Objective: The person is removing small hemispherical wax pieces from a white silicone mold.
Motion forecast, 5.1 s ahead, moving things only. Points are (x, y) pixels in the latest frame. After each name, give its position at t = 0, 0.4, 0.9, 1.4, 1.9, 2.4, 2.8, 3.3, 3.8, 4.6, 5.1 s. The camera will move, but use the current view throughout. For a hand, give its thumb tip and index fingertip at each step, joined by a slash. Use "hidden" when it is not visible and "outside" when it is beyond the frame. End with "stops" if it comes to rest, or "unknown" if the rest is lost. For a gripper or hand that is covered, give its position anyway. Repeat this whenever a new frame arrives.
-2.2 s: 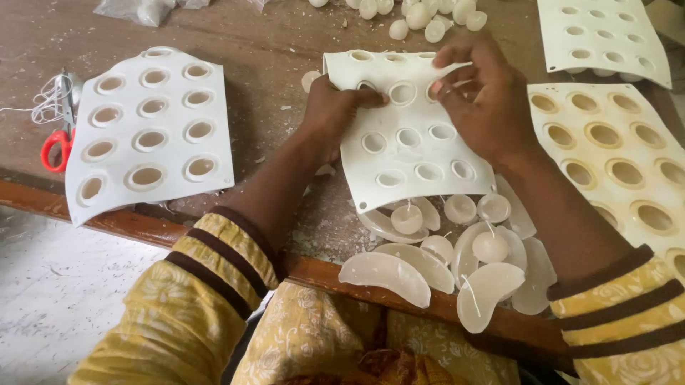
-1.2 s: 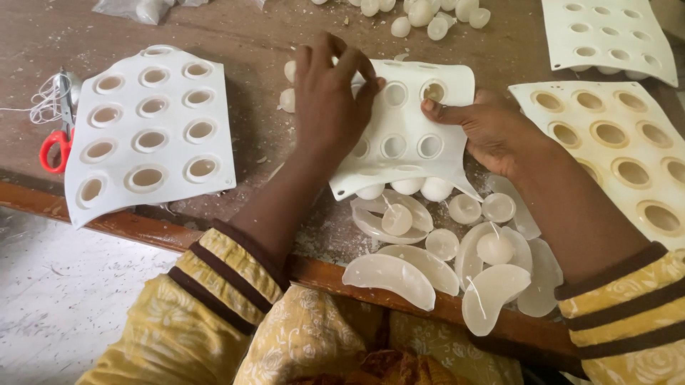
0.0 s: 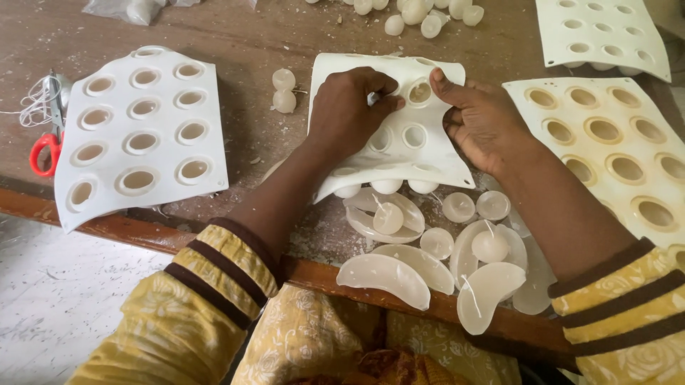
small hemispherical wax piece: (420, 93) (420, 95) (421, 101) (420, 103) (425, 106) (428, 111) (427, 112) (419, 121) (422, 106) (436, 113) hidden
left hand: (401, 101)/(391, 89) (411, 120)/(386, 110) (405, 118)/(392, 104) (399, 114)/(389, 101) (403, 118)/(400, 110) (404, 120)/(404, 108) (402, 120)/(409, 108) (393, 125)/(402, 121) (396, 115)/(388, 109) (390, 109)/(383, 102) (391, 109)/(383, 104)
right hand: (435, 76)/(432, 86) (433, 85)/(431, 80) (439, 94)/(441, 82) (440, 96)/(437, 86) (439, 105)/(430, 90) (434, 110)/(427, 95) (431, 111)/(423, 94) (426, 121)/(410, 98) (438, 99)/(437, 98) (420, 123)/(432, 106) (448, 103)/(425, 87)

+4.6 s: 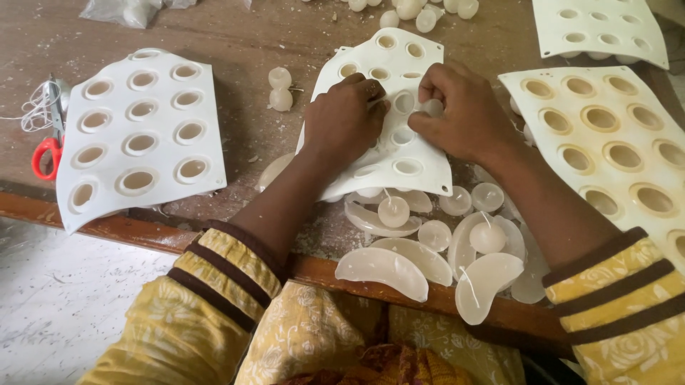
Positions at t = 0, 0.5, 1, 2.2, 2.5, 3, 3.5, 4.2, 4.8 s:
small hemispherical wax piece: (432, 108) hidden hidden hidden hidden hidden hidden hidden (469, 147)
left hand: (386, 105)/(380, 99) (387, 106)/(379, 100) (384, 103)/(376, 98) (352, 38)/(348, 45) (361, 46)/(357, 52) (370, 56)/(360, 57) (330, 104)/(306, 126) (354, 120)/(340, 87) (347, 115)/(322, 76)
right hand: (417, 118)/(428, 101) (444, 98)/(421, 83) (441, 115)/(432, 125) (379, 155)/(372, 149) (379, 170)/(377, 159) (460, 142)/(480, 156) (397, 159)/(396, 150) (404, 173)/(401, 163) (457, 118)/(452, 116)

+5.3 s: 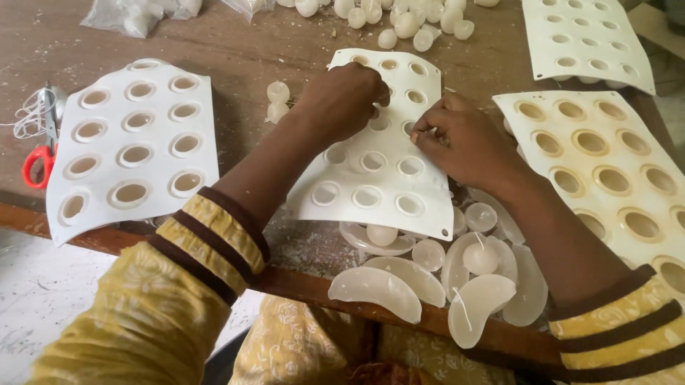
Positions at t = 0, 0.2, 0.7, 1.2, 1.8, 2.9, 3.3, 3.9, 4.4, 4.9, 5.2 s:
left hand: (374, 110)/(383, 103) (372, 109)/(377, 105) (370, 94)/(374, 96) (392, 117)/(376, 117) (403, 119)/(384, 120) (405, 126)/(388, 129) (402, 130)/(392, 122) (401, 134)/(391, 125) (401, 130)/(389, 123) (402, 134)/(386, 127) (403, 130)/(383, 119)
right hand: (417, 141)/(419, 137) (415, 141)/(417, 133) (418, 131)/(428, 130) (432, 124)/(461, 141) (426, 115)/(430, 111) (420, 104)/(413, 107) (413, 121)/(417, 110) (425, 104)/(418, 99) (411, 123)/(415, 106) (415, 116)/(418, 105) (428, 118)/(418, 107)

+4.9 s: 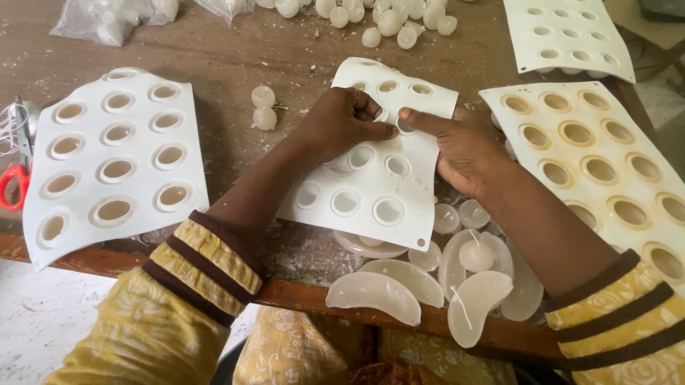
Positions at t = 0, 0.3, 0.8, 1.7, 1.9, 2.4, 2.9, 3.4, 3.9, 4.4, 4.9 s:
white silicone mold with small round cavities: (369, 139) (369, 137) (377, 136) (377, 137) (377, 134) (379, 134) (377, 139) (380, 139) (387, 138) (388, 135) (384, 132)
left hand: (393, 136)/(375, 129) (394, 132)/(372, 121) (409, 123)/(402, 107) (400, 139)/(401, 129) (397, 131)/(396, 123) (397, 127)/(393, 112) (352, 100)/(304, 91) (381, 130)/(347, 63) (377, 127)/(366, 94) (375, 130)/(348, 101) (372, 120)/(369, 101)
right hand: (405, 117)/(408, 105) (419, 119)/(407, 107) (427, 112)/(422, 100) (419, 129)/(423, 107) (418, 125)/(421, 105) (418, 127)/(422, 99) (418, 128)/(418, 105) (399, 130)/(395, 114) (408, 127)/(401, 113) (409, 130)/(409, 113) (406, 127)/(412, 114)

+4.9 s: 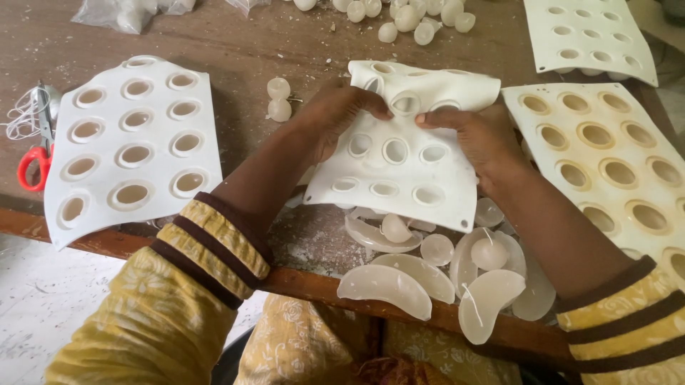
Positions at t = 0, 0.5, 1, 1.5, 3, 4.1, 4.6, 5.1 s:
left hand: (388, 117)/(384, 99) (389, 112)/(359, 90) (406, 126)/(381, 99) (405, 130)/(394, 106) (401, 128)/(381, 97) (393, 137)/(384, 111) (402, 132)/(395, 109) (403, 128)/(389, 103)
right hand: (422, 126)/(428, 113) (422, 105)/(429, 104) (420, 113)/(428, 109) (421, 116)/(427, 110) (423, 129)/(418, 112) (419, 134)/(424, 128) (415, 134)/(413, 101) (422, 118)/(423, 93)

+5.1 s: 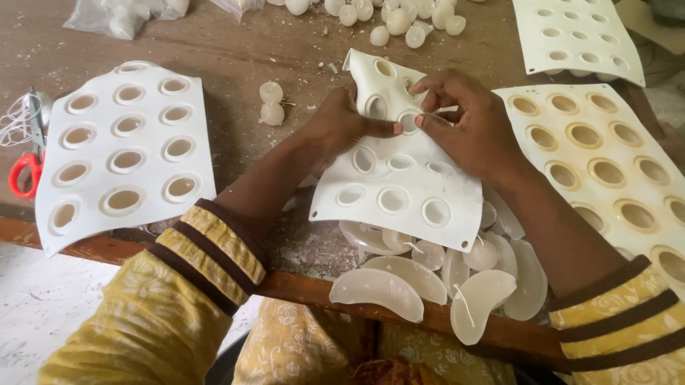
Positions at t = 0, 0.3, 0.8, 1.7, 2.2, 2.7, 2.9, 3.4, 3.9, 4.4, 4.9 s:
left hand: (399, 131)/(384, 106) (397, 133)/(380, 107) (396, 132)/(371, 104) (379, 106)/(374, 101) (369, 107)/(372, 109) (368, 113)/(370, 107) (373, 95)/(374, 105) (376, 93)/(378, 101) (377, 86)/(374, 103) (379, 85)/(370, 108) (374, 84)/(366, 99)
right hand: (417, 121)/(418, 96) (418, 126)/(415, 113) (419, 128)/(410, 121) (395, 143)/(398, 105) (388, 149)/(383, 125) (389, 162)/(383, 158) (372, 181)/(358, 168) (388, 152)/(378, 129) (400, 156)/(394, 157) (398, 158)/(383, 135) (394, 162)/(383, 159)

